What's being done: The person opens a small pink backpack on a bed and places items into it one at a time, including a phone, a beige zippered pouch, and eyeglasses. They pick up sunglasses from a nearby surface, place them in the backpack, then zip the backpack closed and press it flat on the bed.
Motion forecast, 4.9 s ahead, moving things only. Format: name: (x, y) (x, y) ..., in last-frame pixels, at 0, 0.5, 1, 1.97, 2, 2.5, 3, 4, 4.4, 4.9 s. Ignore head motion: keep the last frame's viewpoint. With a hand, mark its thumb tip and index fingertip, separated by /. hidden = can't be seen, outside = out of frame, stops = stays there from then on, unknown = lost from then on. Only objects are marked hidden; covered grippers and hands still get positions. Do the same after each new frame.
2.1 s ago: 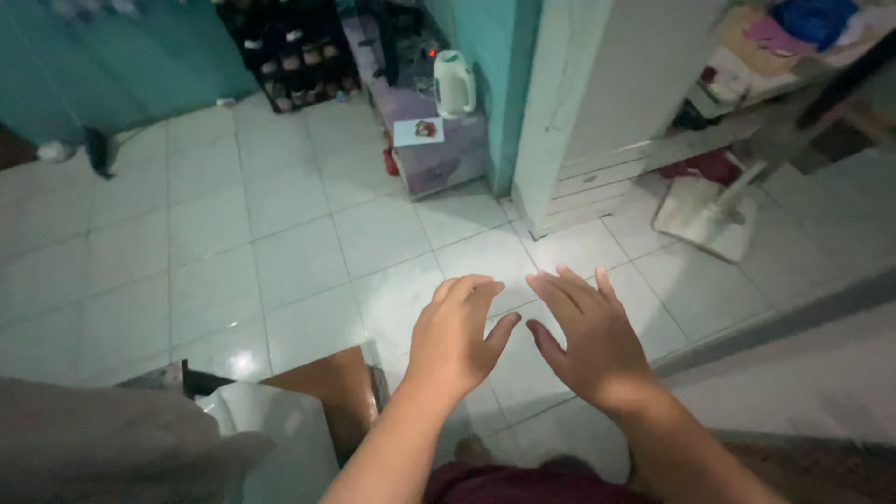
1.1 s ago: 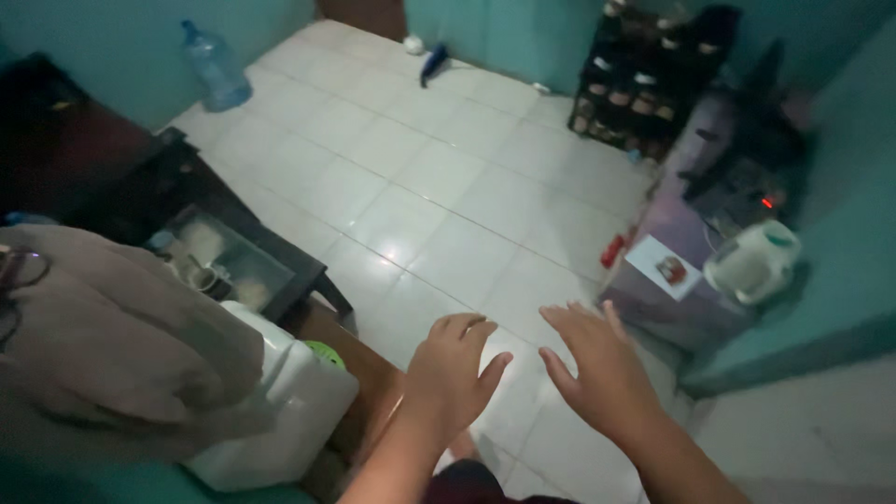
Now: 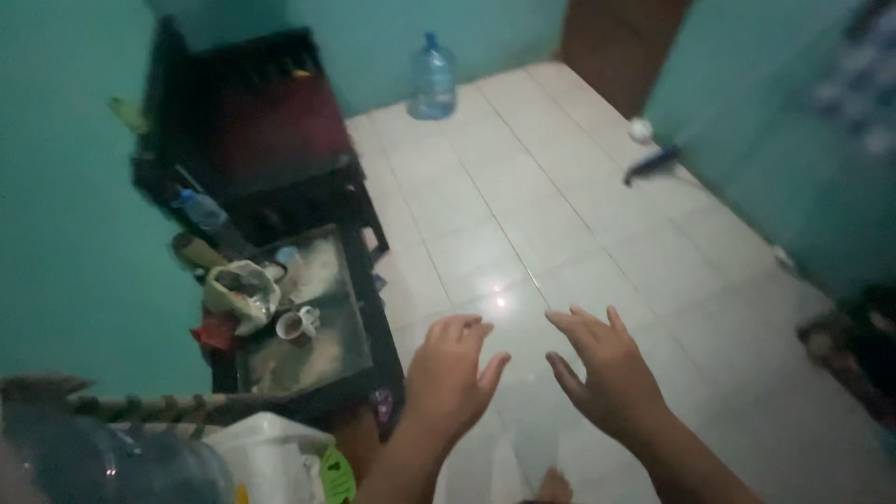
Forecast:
left hand: (505, 357)/(487, 323) (461, 200)/(445, 183) (425, 82)/(414, 69) outside outside outside outside outside outside outside
right hand: (551, 356)/(551, 311) (491, 190)/(483, 156) (442, 84)/(436, 55) outside outside outside outside outside outside outside

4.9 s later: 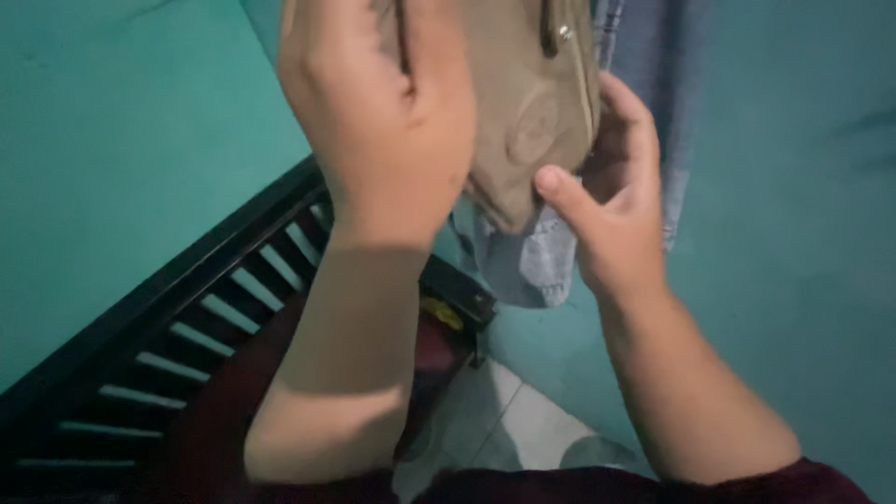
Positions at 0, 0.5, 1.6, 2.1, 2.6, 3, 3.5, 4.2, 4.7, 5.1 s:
beige zippered pouch: (525, 98) (356, 304) outside hidden hidden hidden hidden hidden hidden hidden
left hand: outside (222, 320)/(241, 313) outside unknown
right hand: (546, 182)/(601, 95) (438, 287)/(439, 232) outside outside unknown

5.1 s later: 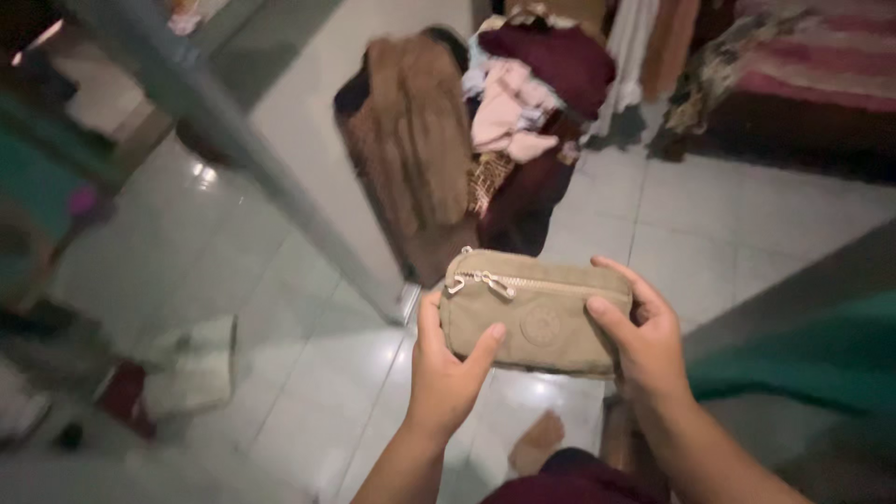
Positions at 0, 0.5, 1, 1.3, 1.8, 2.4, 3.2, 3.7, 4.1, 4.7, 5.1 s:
beige zippered pouch: (535, 314) (617, 211) (673, 146) (720, 116) (846, 79) outside outside outside outside outside outside
left hand: (498, 326)/(467, 291) (588, 192)/(565, 168) (654, 110)/(642, 84) (703, 73)/(697, 51) (838, 30)/(837, 11) outside outside outside outside outside outside
right hand: (594, 301)/(597, 262) (677, 188)/(685, 164) (732, 127)/(754, 112) (781, 101)/(806, 93) outside outside outside outside outside outside outside

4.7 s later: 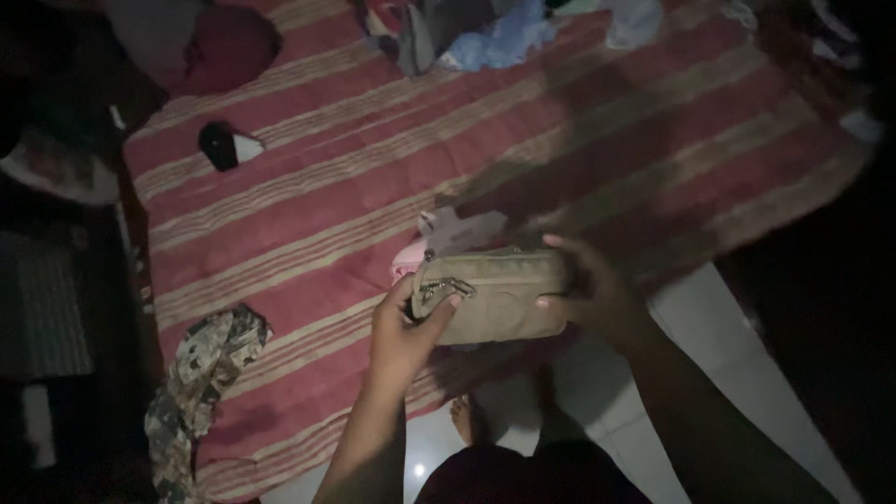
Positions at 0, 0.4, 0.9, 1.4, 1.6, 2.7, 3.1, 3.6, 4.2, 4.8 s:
beige zippered pouch: (491, 297) (492, 275) (485, 270) (477, 288) (481, 286) (323, 317) (323, 317) hidden hidden hidden
left hand: (454, 296)/(446, 276) (461, 275)/(438, 243) (452, 274)/(441, 248) (448, 286)/(448, 268) (451, 287)/(449, 260) (254, 401)/(177, 381) outside outside outside unknown
right hand: (540, 302)/(547, 235) (535, 277)/(538, 218) (509, 273)/(514, 244) (506, 294)/(510, 277) (500, 289)/(503, 264) (277, 371)/(222, 339) outside outside outside unknown

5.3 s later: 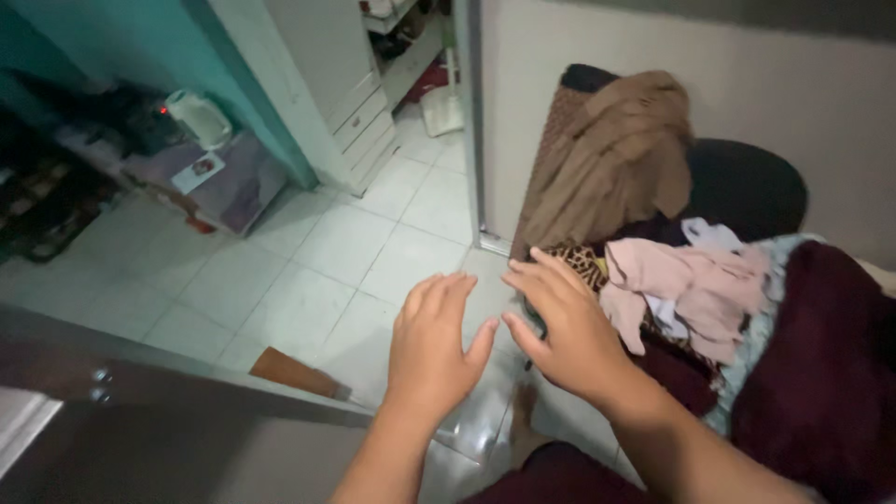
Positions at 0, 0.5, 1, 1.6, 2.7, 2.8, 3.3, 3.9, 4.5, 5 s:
left hand: (489, 325)/(468, 278) (491, 222)/(466, 188) (460, 177)/(434, 148) (414, 115)/(387, 94) (383, 67)/(353, 55) (383, 67)/(353, 55) (364, 75)/(334, 66) (265, 109)/(226, 102) (186, 156)/(138, 155) (97, 162)/(40, 164)
right hand: (510, 319)/(509, 277) (510, 216)/(500, 180) (470, 175)/(458, 142) (423, 112)/(409, 83) (385, 57)/(362, 37) (384, 58)/(362, 38) (364, 71)/(341, 51) (269, 104)/(237, 79) (191, 149)/(147, 125) (99, 151)/(47, 131)

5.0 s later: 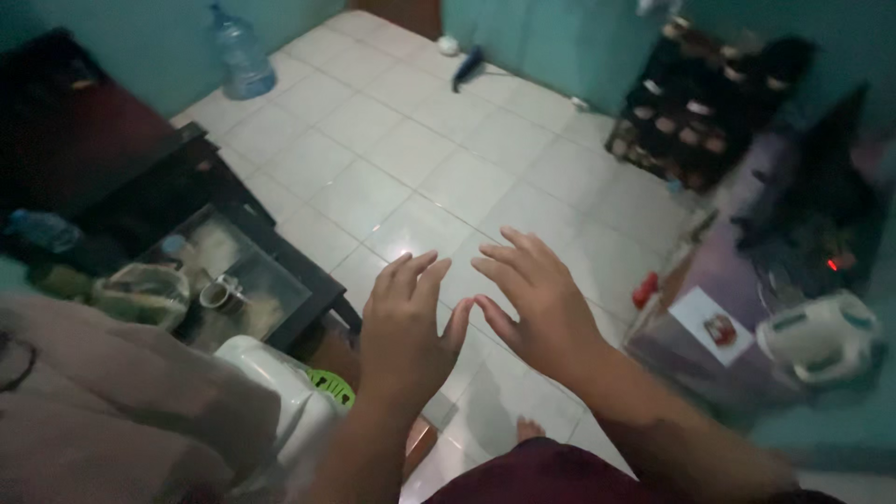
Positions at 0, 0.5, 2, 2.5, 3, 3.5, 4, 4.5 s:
black-framed eyeglasses: (13, 367) (13, 367) (13, 367) (10, 436) outside outside outside outside
left hand: (465, 304)/(444, 262) (406, 267)/(368, 240) outside outside outside outside outside unknown
right hand: (482, 303)/(478, 263) (418, 249)/(401, 217) (39, 355)/outside (20, 378)/outside outside outside outside outside

